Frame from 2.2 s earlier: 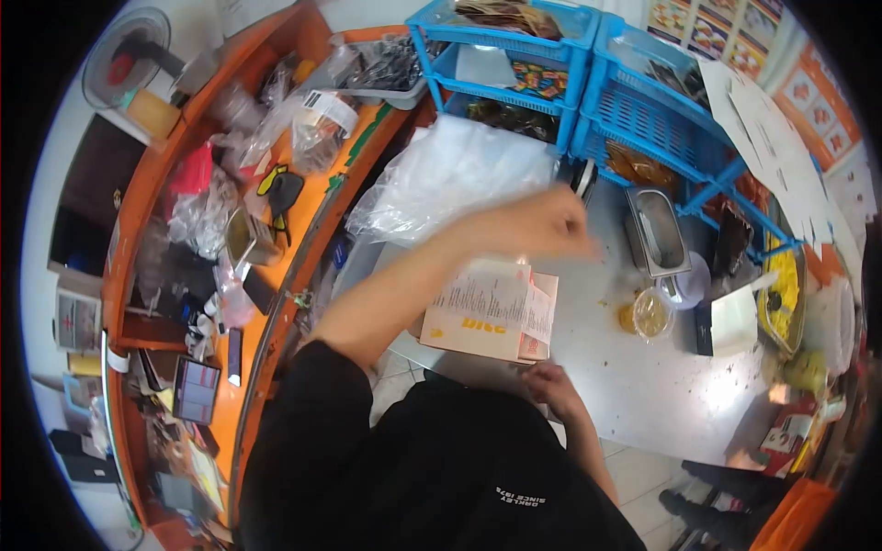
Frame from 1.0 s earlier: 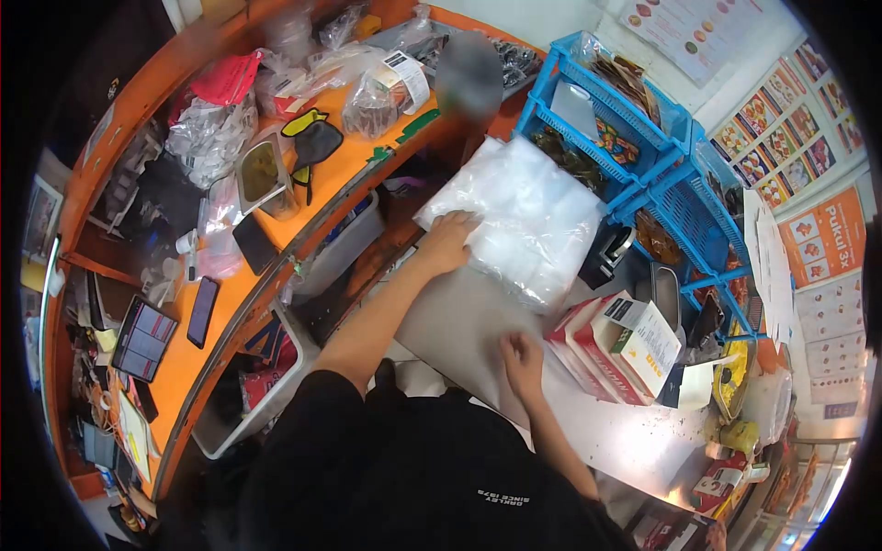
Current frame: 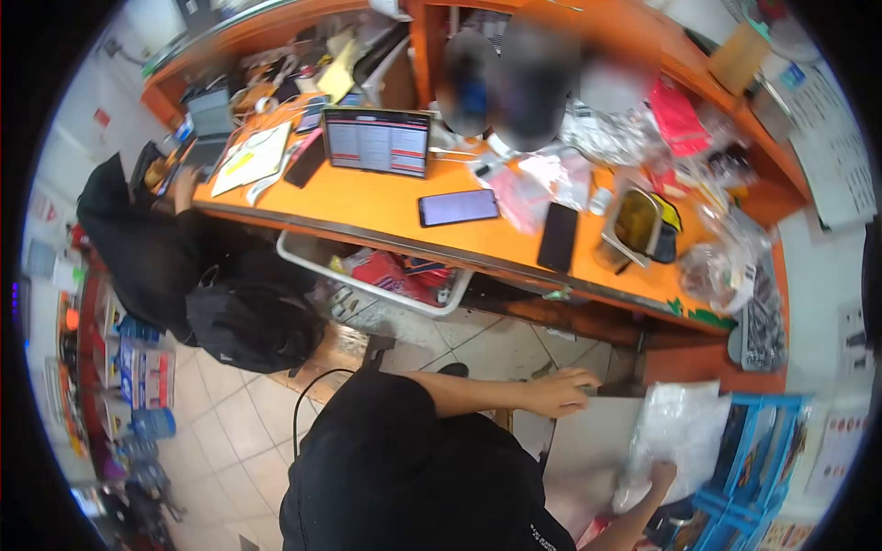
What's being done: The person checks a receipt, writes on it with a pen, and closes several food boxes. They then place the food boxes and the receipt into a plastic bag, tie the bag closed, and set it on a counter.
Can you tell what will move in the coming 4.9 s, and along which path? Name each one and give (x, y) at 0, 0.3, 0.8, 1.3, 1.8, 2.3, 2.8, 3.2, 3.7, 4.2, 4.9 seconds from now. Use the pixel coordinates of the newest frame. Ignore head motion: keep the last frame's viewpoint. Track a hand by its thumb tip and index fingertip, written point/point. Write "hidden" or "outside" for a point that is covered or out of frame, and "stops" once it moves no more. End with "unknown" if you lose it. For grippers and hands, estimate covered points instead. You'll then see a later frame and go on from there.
large clear plastic bag: hidden hidden hidden hidden hidden (680, 449) (672, 445) (670, 457) (736, 541) (629, 519) (618, 491)
left hand: (576, 408)/(578, 406) (494, 361)/(499, 356) (388, 150)/(358, 134) (379, 187)/(354, 164) (394, 182)/(360, 159) (395, 177)/(369, 137) (394, 180)/(361, 157) (394, 182)/(363, 158) (671, 482)/(737, 396) (700, 452)/(696, 458) (651, 437)/(678, 404)
right hand: (656, 459)/(656, 463) (657, 456)/(657, 462) (682, 467)/(674, 466) (693, 473)/(686, 472) (741, 474)/(737, 476) (748, 473)/(744, 477) (738, 468)/(729, 473) (735, 472)/(735, 466) (779, 534)/outside outside/(665, 544) (624, 519)/(612, 517)

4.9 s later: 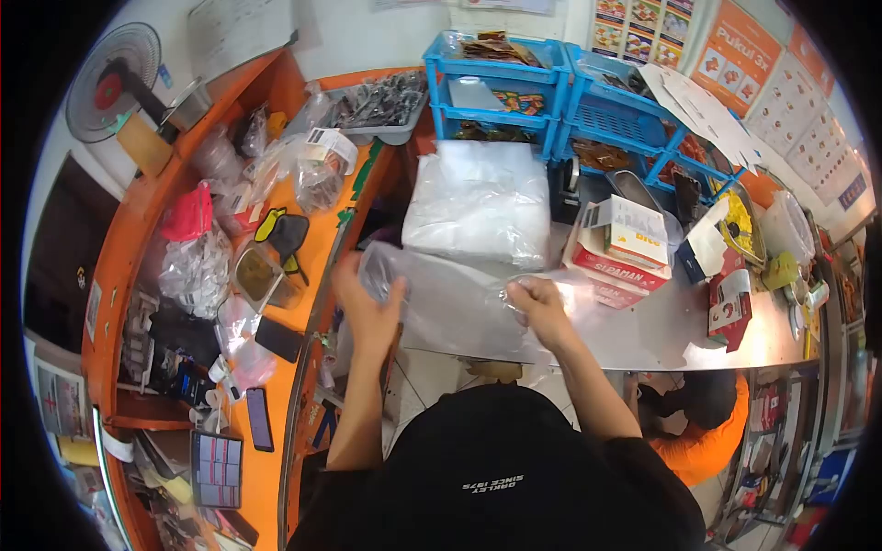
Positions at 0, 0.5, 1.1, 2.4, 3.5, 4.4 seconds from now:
large clear plastic bag: (462, 303) (457, 322) (478, 344) (503, 332) (486, 318) (488, 312)
left hand: (397, 277)/(360, 255) (486, 290)/(488, 280) (437, 339)/(425, 337) (388, 354)/(402, 341) (441, 290)/(431, 280) (446, 307)/(454, 276)
right hand: (507, 284)/(505, 298) (479, 339)/(480, 339) (529, 329)/(544, 330) (633, 288)/(625, 290) (547, 324)/(550, 321) (503, 337)/(526, 290)

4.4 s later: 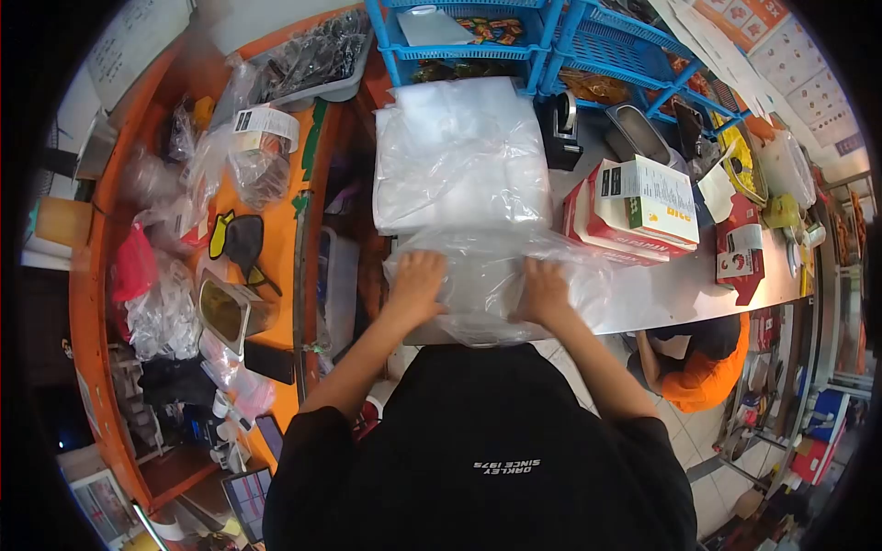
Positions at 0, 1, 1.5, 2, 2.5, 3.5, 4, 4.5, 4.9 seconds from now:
stack of food boxes with receipt: (634, 211) (634, 211) (632, 212) (641, 208) (498, 261) (510, 252) stops
left hand: (443, 294)/(446, 259) (555, 175)/(556, 188) (592, 165)/(598, 181) (580, 114)/(580, 147) (425, 225)/(435, 226) (303, 117)/(308, 63) (404, 42)/(384, 42) (398, 41)/(390, 39) (390, 47)/(394, 43)
right hand: (513, 317)/(530, 258) (702, 221)/(669, 215) (692, 216)/(653, 209) (730, 242)/(675, 218) (574, 265)/(551, 262) (442, 43)/(447, 26) (414, 80)/(411, 62) (421, 54)/(431, 37) (426, 50)/(439, 45)

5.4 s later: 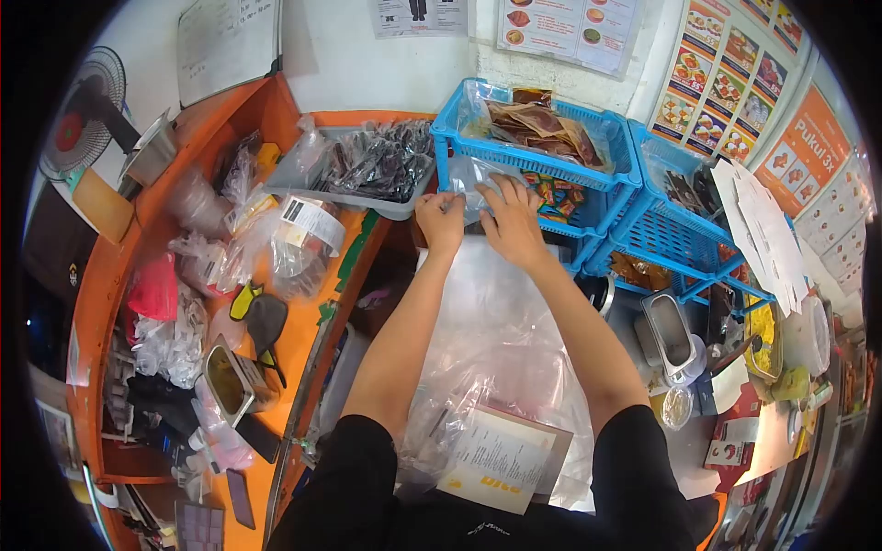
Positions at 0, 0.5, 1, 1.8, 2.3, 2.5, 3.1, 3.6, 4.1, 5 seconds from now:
stack of food boxes with receipt: (503, 457) (503, 457) (503, 457) (503, 457) (503, 457) (503, 457) (474, 546) (437, 527) (454, 511) (476, 487)
large clear plastic bag: (496, 430) (496, 430) (496, 430) (493, 429) (482, 428) (494, 432) (491, 499) (438, 448) (470, 514) (478, 424)
small clear plastic bag: (471, 190) (464, 198) (501, 338) hidden hidden hidden hidden hidden hidden hidden
left hand: (464, 192)/(455, 196) (442, 195)/(436, 206) (478, 401)/(485, 391) (416, 437)/(418, 393) (355, 414)/(335, 416) (354, 421)/(354, 421) outside/(456, 550) (433, 526)/(420, 440) (448, 517)/(514, 465) (465, 527)/(505, 493)
right hand: (485, 209)/(483, 184) (469, 215)/(471, 179) (551, 324)/(526, 290) (568, 462)/(556, 401) (547, 511)/(581, 496) (610, 508)/(612, 501) outside/(480, 548) outside outside/(367, 530) (583, 402)/(575, 385)

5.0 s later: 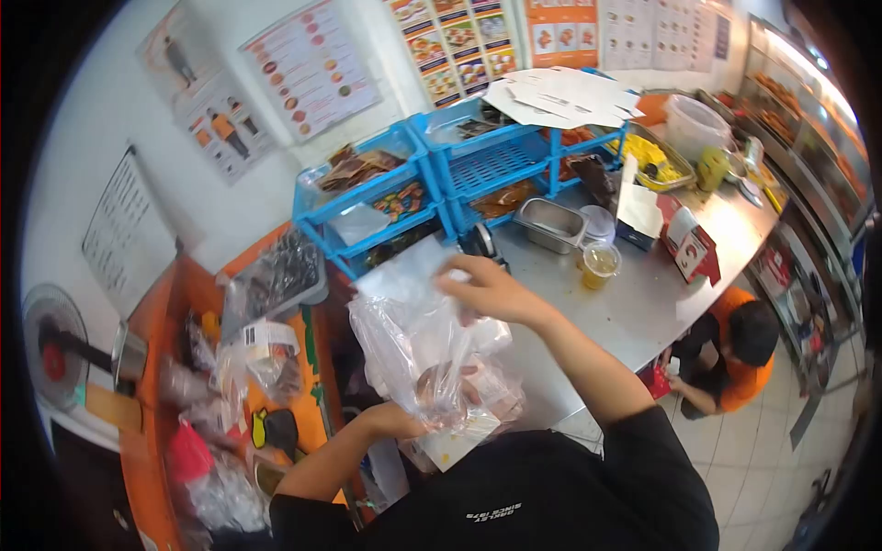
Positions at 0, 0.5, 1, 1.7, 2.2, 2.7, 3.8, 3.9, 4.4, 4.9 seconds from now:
stack of food boxes with receipt: (466, 410) (458, 402) (476, 373) (481, 394) (494, 377) (485, 381) (483, 394) (485, 395) (489, 393) (496, 401)
large clear plastic bag: (441, 372) (435, 391) (476, 367) (483, 396) (483, 379) (477, 403) (471, 415) (474, 410) (485, 415) (486, 420)
thin twist tie: hidden hidden hidden hidden hidden hidden hidden hidden (556, 204) (481, 358)
left hand: (457, 429)/(472, 390) (421, 358)/(415, 346) (348, 264)/(353, 264) (453, 380)/(443, 391) (500, 377)/(482, 371) (475, 397)/(475, 380) (481, 414)/(477, 399) (477, 413)/(473, 397) (479, 413)/(478, 399) (471, 404)/(465, 382)
right hand: (437, 281)/(439, 282) (527, 389)/(533, 354) (539, 339)/(513, 311) (563, 207)/(570, 207) (541, 223)/(546, 220) (559, 202)/(560, 201) (550, 221)/(552, 221) (553, 216)/(556, 217) (554, 204)/(558, 202) (465, 373)/(461, 372)

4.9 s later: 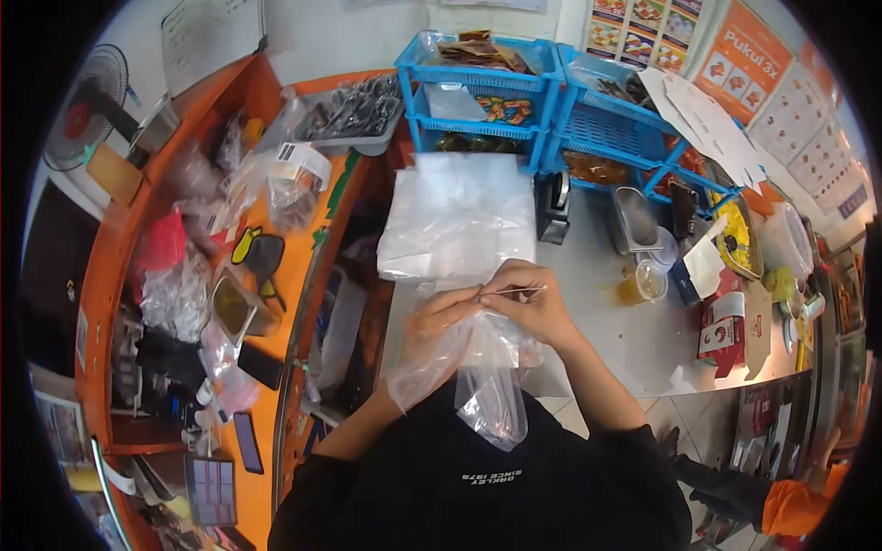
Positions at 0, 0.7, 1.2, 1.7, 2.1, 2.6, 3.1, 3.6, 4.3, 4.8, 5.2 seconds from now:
stack of food boxes with receipt: (489, 340) (471, 351) (466, 332) (485, 335) (483, 338) (483, 353) (512, 331) (487, 349) (404, 247) (275, 170) (276, 168)
large clear plastic bag: (475, 354) (495, 361) (461, 297) (463, 310) (465, 317) (461, 348) (492, 316) (490, 324) (407, 216) (274, 157) (269, 158)
thin twist tie: (511, 291) (504, 311) (504, 318) (504, 324) (504, 325) hidden hidden hidden hidden hidden hidden
small bagged food order with label: (296, 183) (296, 183) (296, 183) (296, 183) (296, 183) (296, 183) (296, 183) (293, 182) (294, 190) (239, 188) (241, 195)
left hand: (472, 330)/(480, 304) (466, 335)/(479, 323) (492, 322)/(490, 307) (494, 316)/(495, 305) (494, 319)/(497, 310) (489, 345)/(494, 331) (497, 315)/(496, 314) (320, 179)/(292, 154) (254, 160)/(250, 160) (187, 158)/(177, 139) (200, 233)/(203, 209)
right hand: (486, 296)/(483, 293) (501, 317)/(495, 309) (512, 336)/(522, 321) (507, 338)/(510, 332) (509, 335)/(507, 336) (513, 324)/(518, 320) (530, 338)/(531, 341) (481, 325)/(491, 308) (390, 131)/(396, 144) (245, 124)/(251, 129) (145, 115)/(166, 82)

